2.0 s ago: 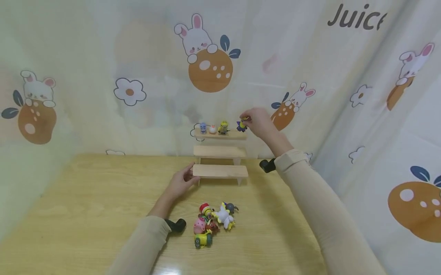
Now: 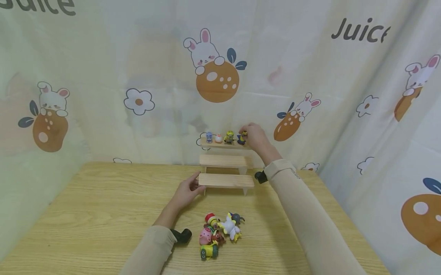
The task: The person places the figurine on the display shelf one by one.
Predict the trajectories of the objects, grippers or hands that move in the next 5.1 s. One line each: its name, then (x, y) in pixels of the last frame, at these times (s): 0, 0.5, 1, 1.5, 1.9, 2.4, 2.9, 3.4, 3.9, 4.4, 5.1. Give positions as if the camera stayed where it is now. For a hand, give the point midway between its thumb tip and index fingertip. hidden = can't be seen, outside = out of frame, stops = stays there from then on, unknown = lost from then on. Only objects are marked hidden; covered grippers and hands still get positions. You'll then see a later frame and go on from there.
dark-hooded Kuromi figurine: (236, 219) (236, 219) (236, 219) (236, 219) (236, 219) (236, 219) (234, 216) (231, 208) (230, 208) (227, 205) (226, 204)
right hand: (248, 136) (248, 136) (249, 136) (255, 130) (240, 171) (242, 212) (241, 219) (237, 208) (235, 203) (232, 200) (231, 201)

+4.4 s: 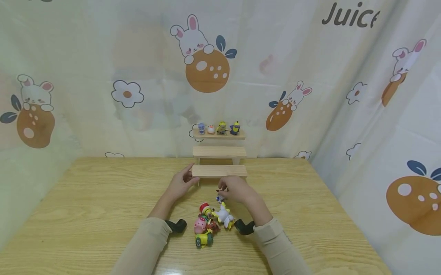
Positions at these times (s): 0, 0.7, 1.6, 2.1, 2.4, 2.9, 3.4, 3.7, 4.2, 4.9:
dark-hooded Kuromi figurine: (221, 195) (220, 194) (219, 195) (219, 185) (215, 167) (204, 145) (201, 145) stops
right hand: (226, 190) (225, 191) (225, 192) (224, 181) (220, 163) (212, 141) (209, 142) (208, 142) (209, 142) (211, 138)

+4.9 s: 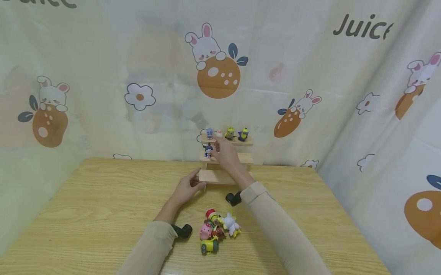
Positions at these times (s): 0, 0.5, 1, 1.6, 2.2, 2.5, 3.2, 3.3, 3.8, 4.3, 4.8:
yellow Pikachu figurine in white costume: (230, 223) (230, 223) (230, 223) (228, 223) (230, 205) (228, 207) (226, 200) (227, 200) (235, 198) (230, 197) (229, 202)
right hand: (219, 143) (220, 171) (228, 212) (232, 221) (234, 201) (231, 199) (229, 194) (230, 195) (237, 195) (236, 193) (238, 197)

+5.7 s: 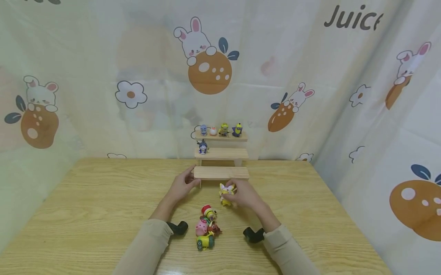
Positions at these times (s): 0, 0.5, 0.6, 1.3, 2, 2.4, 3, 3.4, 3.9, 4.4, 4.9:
yellow Pikachu figurine in white costume: (227, 194) (228, 191) (230, 191) (231, 192) (230, 192) (229, 185) (219, 146) (216, 145) stops
right hand: (231, 190) (233, 190) (235, 190) (236, 192) (236, 191) (234, 184) (225, 146) (222, 144) stops

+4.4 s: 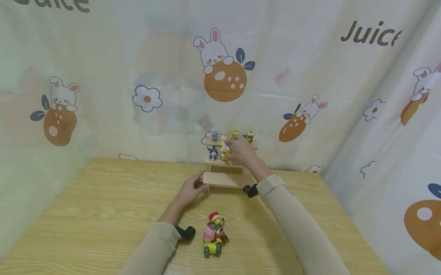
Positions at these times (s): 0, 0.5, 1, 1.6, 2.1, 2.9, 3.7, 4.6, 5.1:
small figurine with red Santa hat: (216, 219) (216, 219) (216, 219) (216, 219) (216, 219) (218, 218) (225, 209) (229, 203) (231, 201)
right hand: (232, 149) (232, 149) (233, 149) (231, 179) (225, 209) (226, 218) (229, 210) (234, 196) (237, 195)

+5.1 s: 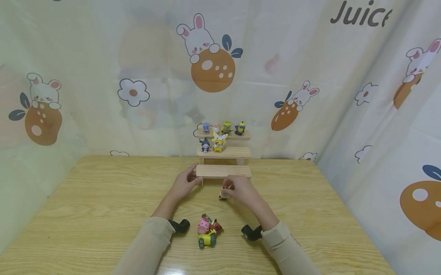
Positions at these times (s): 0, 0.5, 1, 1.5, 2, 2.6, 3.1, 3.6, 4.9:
small figurine with red Santa hat: (225, 193) (227, 193) (230, 190) (232, 163) (233, 146) stops
right hand: (230, 187) (232, 185) (236, 180) (239, 154) (239, 137) (237, 138) (237, 138) (238, 139) (214, 183)

